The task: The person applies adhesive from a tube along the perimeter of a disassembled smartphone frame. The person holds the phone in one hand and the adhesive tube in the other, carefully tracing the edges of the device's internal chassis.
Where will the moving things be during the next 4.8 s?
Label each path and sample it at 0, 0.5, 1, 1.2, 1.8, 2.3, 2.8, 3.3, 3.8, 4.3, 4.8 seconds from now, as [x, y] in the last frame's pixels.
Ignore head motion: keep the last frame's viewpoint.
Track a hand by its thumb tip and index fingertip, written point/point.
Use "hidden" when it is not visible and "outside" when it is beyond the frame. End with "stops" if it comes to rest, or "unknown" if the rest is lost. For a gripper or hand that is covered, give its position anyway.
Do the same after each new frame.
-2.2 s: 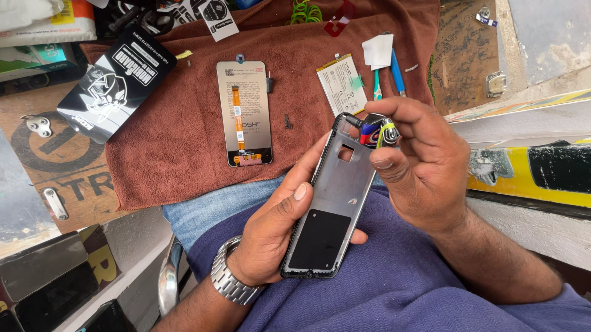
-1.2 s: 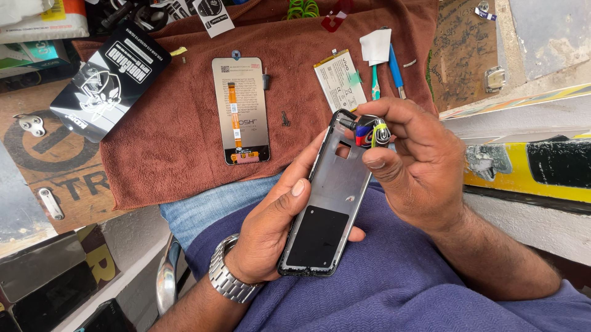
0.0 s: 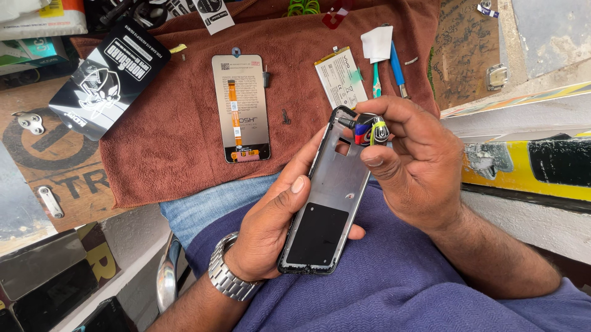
black adhesive tube: [368, 130] [365, 136] [365, 135] [371, 127] [361, 140] [360, 143] [358, 146] [356, 148] [352, 150] [350, 151] [347, 160]
left hand: [297, 175]/[331, 130] [299, 174]/[330, 130] [299, 174]/[329, 131] [299, 174]/[330, 130] [297, 171]/[329, 129] [297, 170]/[329, 131] [295, 169]/[329, 130] [291, 165]/[328, 129] stops
right hand: [371, 157]/[363, 109] [366, 165]/[358, 114] [368, 162]/[360, 111] [372, 154]/[364, 106] [362, 168]/[355, 120] [360, 170]/[354, 121] [359, 176]/[352, 125] [356, 178]/[349, 128] [352, 180]/[346, 129] [349, 181]/[345, 130] [345, 188]/[341, 137]

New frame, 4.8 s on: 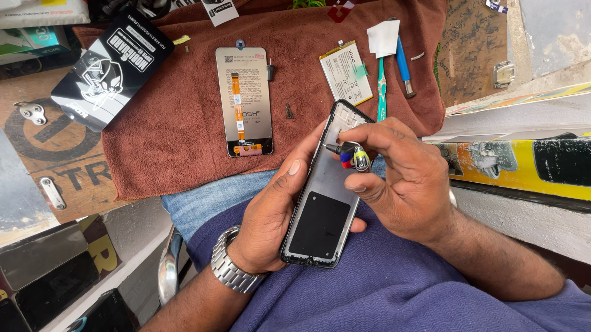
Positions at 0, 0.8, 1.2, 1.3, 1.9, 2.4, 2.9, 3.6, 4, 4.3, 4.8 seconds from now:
smartphone frame: [331, 185] [329, 184] [329, 183] [328, 183] [326, 182] [325, 182] [323, 183] stops
black adhesive tube: [353, 156] [351, 155] [347, 161] [344, 165] [342, 162] [338, 168] [332, 180] [330, 183] [326, 192] [323, 197] [318, 206]
left hand: [293, 158]/[332, 124] [279, 151]/[331, 125] [276, 148]/[329, 123] [270, 148]/[329, 123] [258, 146]/[328, 124] [254, 147]/[326, 125] [253, 147]/[324, 123] stops
right hand: [351, 185]/[347, 133] [350, 184]/[346, 134] [344, 192]/[341, 140] [342, 194]/[339, 142] [341, 193]/[336, 142] [337, 200]/[332, 149] [333, 209]/[326, 158] [330, 215]/[324, 161] [325, 226]/[320, 171] [322, 232]/[316, 176] [318, 243]/[312, 187]

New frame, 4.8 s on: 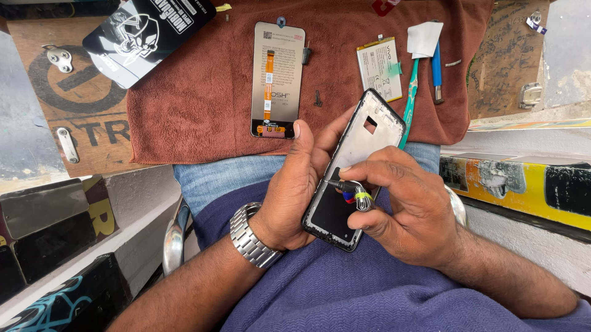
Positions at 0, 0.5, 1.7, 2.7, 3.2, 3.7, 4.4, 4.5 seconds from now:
smartphone frame: [355, 170] [353, 169] [345, 157] [368, 168] [372, 173] stops
black adhesive tube: [355, 194] [349, 204] [462, 121] [369, 150] [368, 140] [363, 141] [362, 145] [360, 148]
left hand: [295, 120]/[363, 112] [293, 120]/[362, 112] [328, 159]/[341, 109] [369, 212]/[339, 113] [370, 218]/[363, 158] [369, 218]/[360, 152] [368, 220]/[369, 175] [368, 220]/[369, 178]
right hand: [352, 231]/[349, 174] [347, 239]/[341, 182] [507, 131]/[454, 105] [388, 185]/[364, 125] [380, 170]/[363, 112] [373, 171]/[358, 116] [370, 176]/[352, 121] [369, 177]/[349, 122]

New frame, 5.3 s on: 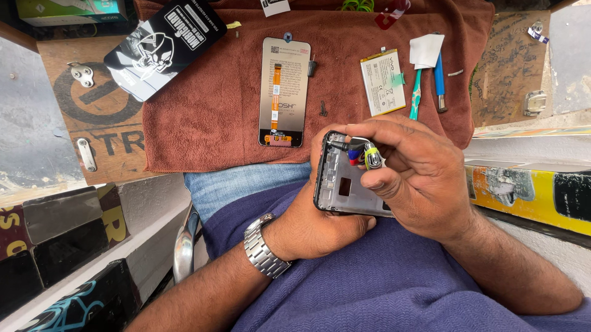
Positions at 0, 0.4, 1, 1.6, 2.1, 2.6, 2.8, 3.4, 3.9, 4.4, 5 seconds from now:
black adhesive tube: [364, 154] [362, 159] [361, 163] [363, 155] [360, 166] [358, 171] [360, 164] [356, 176] [357, 179] [355, 188] [354, 191]
left hand: [371, 223]/[369, 171] [372, 221]/[354, 140] [371, 221]/[353, 140] [372, 222]/[364, 157] [373, 219]/[349, 131] stops
right hand: [372, 182]/[355, 128] [375, 190]/[355, 135] [372, 196]/[352, 141] [373, 187]/[354, 133] [372, 198]/[353, 143] [369, 202]/[349, 148] [371, 199]/[352, 143] [368, 209]/[348, 155] [368, 211]/[348, 159] [365, 221]/[344, 167] [362, 224]/[344, 168]

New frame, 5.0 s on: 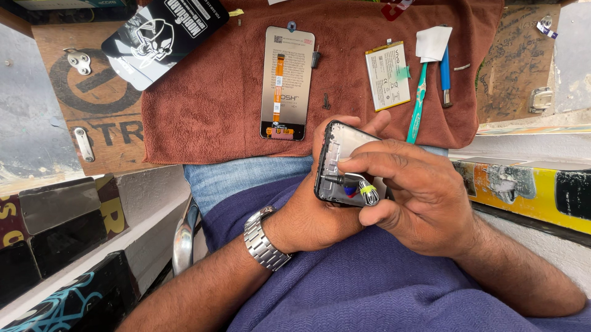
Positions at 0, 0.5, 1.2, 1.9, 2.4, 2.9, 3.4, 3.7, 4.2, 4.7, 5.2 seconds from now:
smartphone frame: [373, 175] [373, 175] [375, 174] [374, 173] [375, 173] [355, 150] [417, 184] [383, 169] [351, 159] [341, 157] [345, 158]
black adhesive tube: [358, 187] [358, 193] [359, 201] [359, 204] [368, 183] [441, 104] [505, 15] [500, 14] [483, 151] [330, 152] [330, 152]
left hand: [382, 214]/[357, 125] [385, 219]/[358, 126] [381, 220]/[359, 125] [378, 219]/[358, 125] [382, 214]/[353, 122] [369, 189]/[322, 104] [333, 152]/[386, 127] [294, 129]/[372, 119] [262, 117]/[339, 93] [260, 120]/[325, 93] [261, 125]/[330, 94]
right hand: [366, 221]/[348, 163] [367, 230]/[346, 170] [368, 240]/[347, 177] [370, 243]/[347, 181] [387, 215]/[367, 154] [472, 103]/[442, 84] [553, 23]/[493, 16] [539, 38]/[484, 20] [509, 188]/[453, 112] [345, 180]/[322, 129] [340, 179]/[321, 130]

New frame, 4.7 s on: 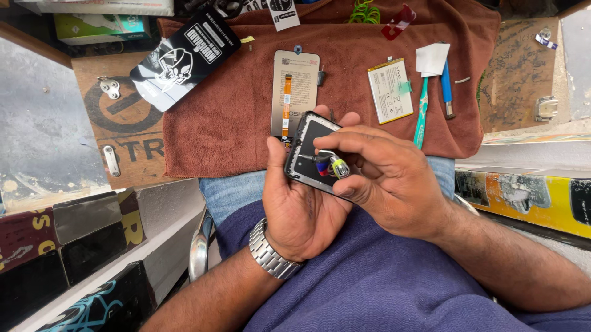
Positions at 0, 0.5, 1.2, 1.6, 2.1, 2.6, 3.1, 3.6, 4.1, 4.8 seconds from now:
black adhesive tube: [331, 164] [330, 165] [330, 162] [331, 163] [328, 168] [329, 171] [328, 172] [329, 171] [325, 178] [326, 182]
right hand: [344, 190]/[323, 143] [340, 190]/[322, 144] [338, 189]/[323, 140] [340, 191]/[323, 143] [338, 194]/[320, 146] [337, 196]/[321, 148] [338, 197]/[321, 152] [337, 199]/[320, 152] [336, 202]/[318, 155] [334, 209]/[318, 160]

